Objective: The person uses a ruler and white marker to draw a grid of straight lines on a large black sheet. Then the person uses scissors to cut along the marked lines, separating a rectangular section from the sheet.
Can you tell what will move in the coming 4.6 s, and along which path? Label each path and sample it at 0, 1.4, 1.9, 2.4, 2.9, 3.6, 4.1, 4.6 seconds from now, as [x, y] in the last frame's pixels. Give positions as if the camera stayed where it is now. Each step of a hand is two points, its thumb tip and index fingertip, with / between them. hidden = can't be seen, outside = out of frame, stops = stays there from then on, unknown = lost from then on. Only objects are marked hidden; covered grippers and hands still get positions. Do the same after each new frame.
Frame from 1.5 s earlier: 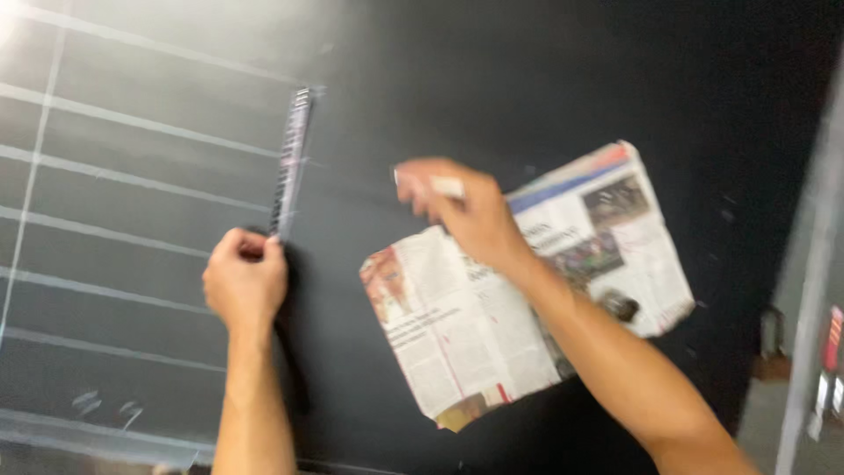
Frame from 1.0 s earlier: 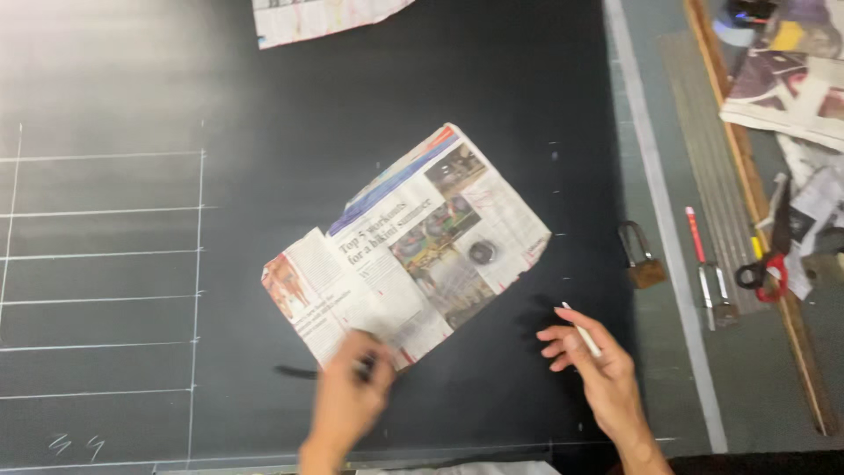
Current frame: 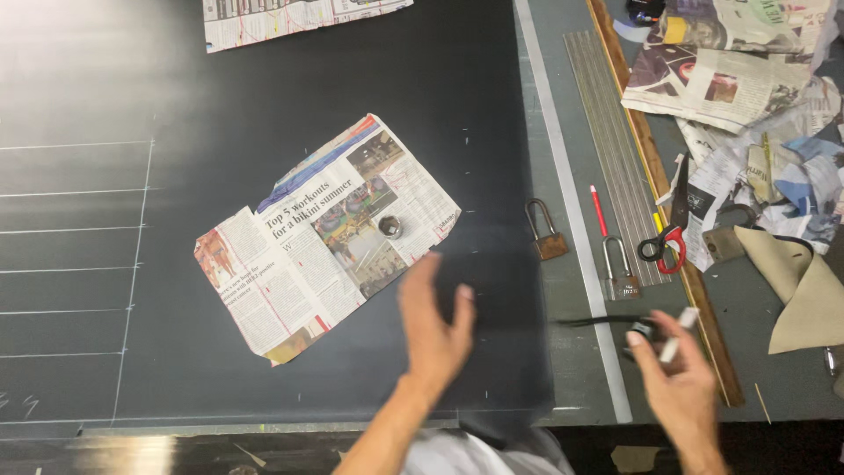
long metal ruler: [570, 205] [570, 205] [595, 124] [591, 173] [513, 257] [462, 281] [467, 291] [468, 277]
white marker: [678, 335] [656, 336] [651, 326] [634, 337] [533, 442] [505, 432] [506, 421] [504, 421]
black tape measure: [646, 335] [685, 349] stops
newspaper pattern piece with 'Top 5 workouts' headline: [327, 237] outside outside [299, 146] stops
round metal weight: [389, 227] [412, 8] outside outside outside hidden hidden hidden
left hand: [463, 291]/[433, 259] [433, 27]/outside [425, 79]/[388, 30] [394, 223]/[377, 192] [435, 224]/[427, 190] [459, 218]/[459, 188] [460, 216]/[462, 185] [467, 217]/[471, 185]
right hand: [637, 347]/[655, 322] [612, 347]/[634, 331] [601, 334]/[629, 325] [596, 342]/[616, 326] [506, 429]/[518, 427] [465, 421]/[487, 412] [470, 412]/[486, 404] [469, 415]/[487, 404]

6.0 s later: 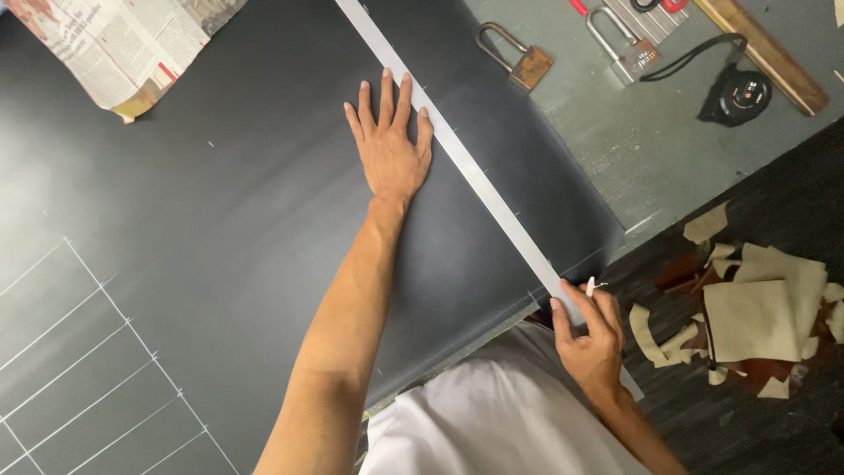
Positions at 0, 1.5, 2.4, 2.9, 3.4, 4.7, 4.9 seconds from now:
long metal ruler: [464, 161] [468, 173] [479, 178] [450, 151] [475, 172] [208, 134] [205, 132]
white marker: [589, 288] [588, 291] [535, 224] [371, 15] hidden outside outside
left hand: [424, 112]/[407, 75] [435, 119]/[401, 75] [474, 177]/[402, 77] [471, 181]/[404, 84] [480, 177]/[417, 78] [189, 192]/[134, 204] [169, 182]/[119, 199]
right hand: [555, 303]/[566, 282] [554, 305]/[564, 284] [550, 235]/[540, 214] [371, 13]/[368, 13] [615, 322]/[598, 305] outside outside

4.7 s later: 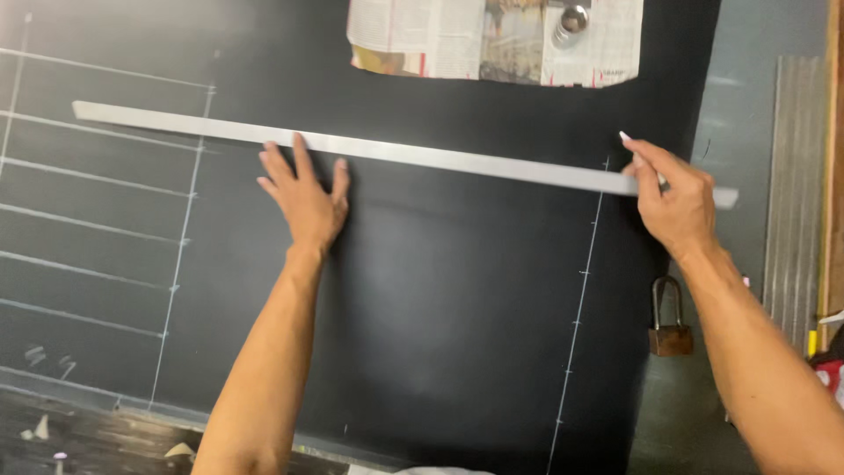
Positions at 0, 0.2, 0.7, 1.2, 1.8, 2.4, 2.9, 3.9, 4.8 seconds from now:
long metal ruler: [402, 154] [402, 150] [422, 147] [414, 144] [407, 141] [419, 144] [402, 151] [410, 154] [418, 156]
white marker: [630, 145] [639, 160] [643, 174] [635, 166] [631, 164] [635, 166] [637, 185] [621, 180] [636, 181]
left hand: [342, 170]/[292, 143] [333, 148]/[284, 126] [343, 132]/[286, 112] [336, 136]/[279, 121] [333, 137]/[274, 122] [335, 138]/[281, 124] [338, 142]/[279, 125] [331, 144]/[275, 128] [340, 147]/[285, 130]
right hand: [638, 168]/[628, 151] [641, 184]/[634, 167] [636, 198]/[634, 189] [629, 193]/[629, 182] [626, 189]/[624, 172] [633, 193]/[628, 178] [634, 208]/[629, 200] [616, 202]/[614, 192] [630, 198]/[628, 186]

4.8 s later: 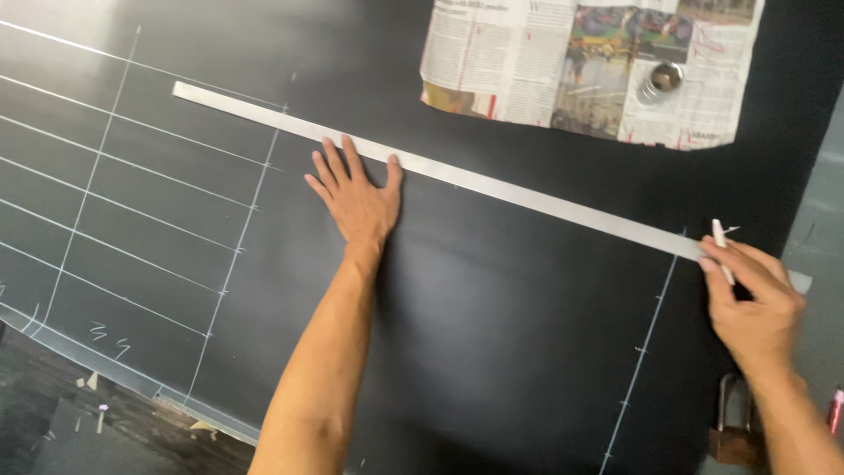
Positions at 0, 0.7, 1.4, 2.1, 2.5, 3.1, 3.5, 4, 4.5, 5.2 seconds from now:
long metal ruler: [475, 182] [430, 171] [447, 176] [444, 169] [410, 195] [449, 342] [431, 385] [433, 382] [436, 368] [437, 370]
white marker: [721, 245] [488, 168] [403, 137] [741, 200] [680, 288] hidden hidden hidden hidden hidden
left hand: [395, 161]/[342, 138] [390, 160]/[333, 143] [413, 165]/[360, 148] [415, 163]/[362, 143] [389, 164]/[333, 140] [440, 324]/[427, 277] [449, 327]/[460, 297] stops
right hand: [710, 262]/[710, 249] [500, 168]/[493, 158] [409, 135]/[415, 130] [708, 258]/[727, 222] [657, 322]/[668, 314] outside outside outside stops

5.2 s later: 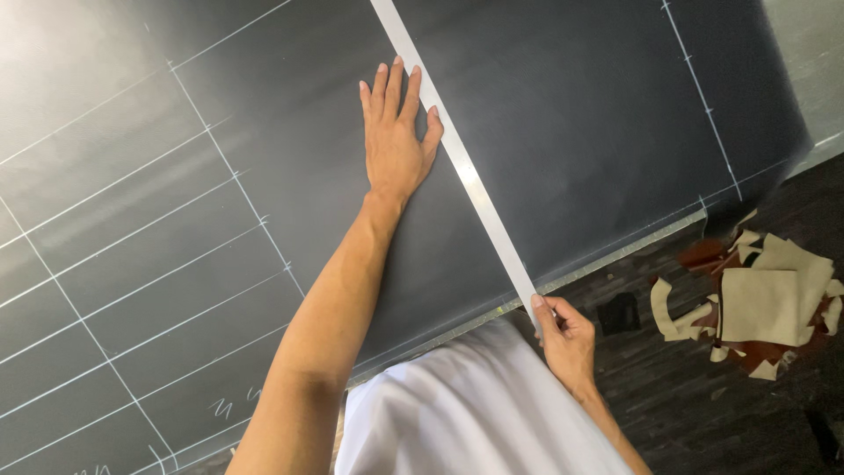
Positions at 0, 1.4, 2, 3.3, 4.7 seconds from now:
long metal ruler: [462, 161] [464, 155] [483, 161] [300, 34] outside
white marker: hidden outside [619, 336] outside outside
left hand: [432, 112]/[415, 70] [464, 178]/[429, 66] [490, 176]/[444, 69] [249, 92]/[198, 101] [275, 54]/[212, 80]
right hand: [536, 301]/[530, 303] outside [614, 349]/[621, 327] outside outside

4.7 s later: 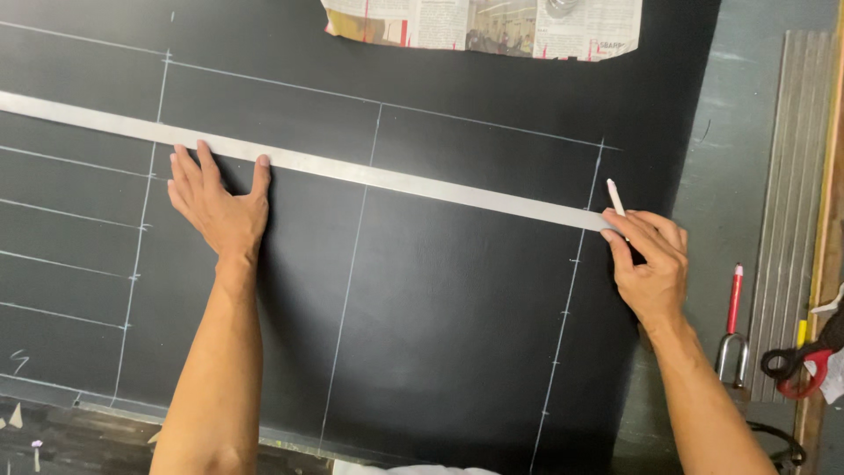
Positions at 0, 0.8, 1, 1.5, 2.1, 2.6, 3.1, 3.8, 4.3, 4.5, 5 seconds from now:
long metal ruler: [323, 166] [319, 170] [320, 170] [323, 173] [312, 178] [295, 181] [317, 177] [301, 191] [306, 204] [307, 200] [298, 212]
white marker: [616, 199] [620, 209] [621, 209] [621, 209] [433, 182] [338, 170] [278, 153] [595, 197] [608, 230] [606, 231] [595, 237]
left hand: [267, 162]/[196, 144] [267, 164]/[197, 144] [269, 166]/[201, 147] [301, 175]/[205, 151] [317, 184]/[204, 161] [322, 185]/[214, 170] [319, 184]/[215, 163] [270, 187]/[179, 175] [278, 198]/[176, 183] [278, 194]/[176, 177] [282, 208]/[174, 187]
right hand: [604, 232]/[608, 214] [609, 246]/[612, 229] [610, 246]/[612, 229] [608, 241]/[614, 225] [461, 187]/[450, 171] [343, 166]/[338, 160] [282, 149]/[282, 143] [594, 245]/[595, 221] [610, 275]/[614, 258] [602, 270]/[607, 257] [588, 273]/[592, 253]

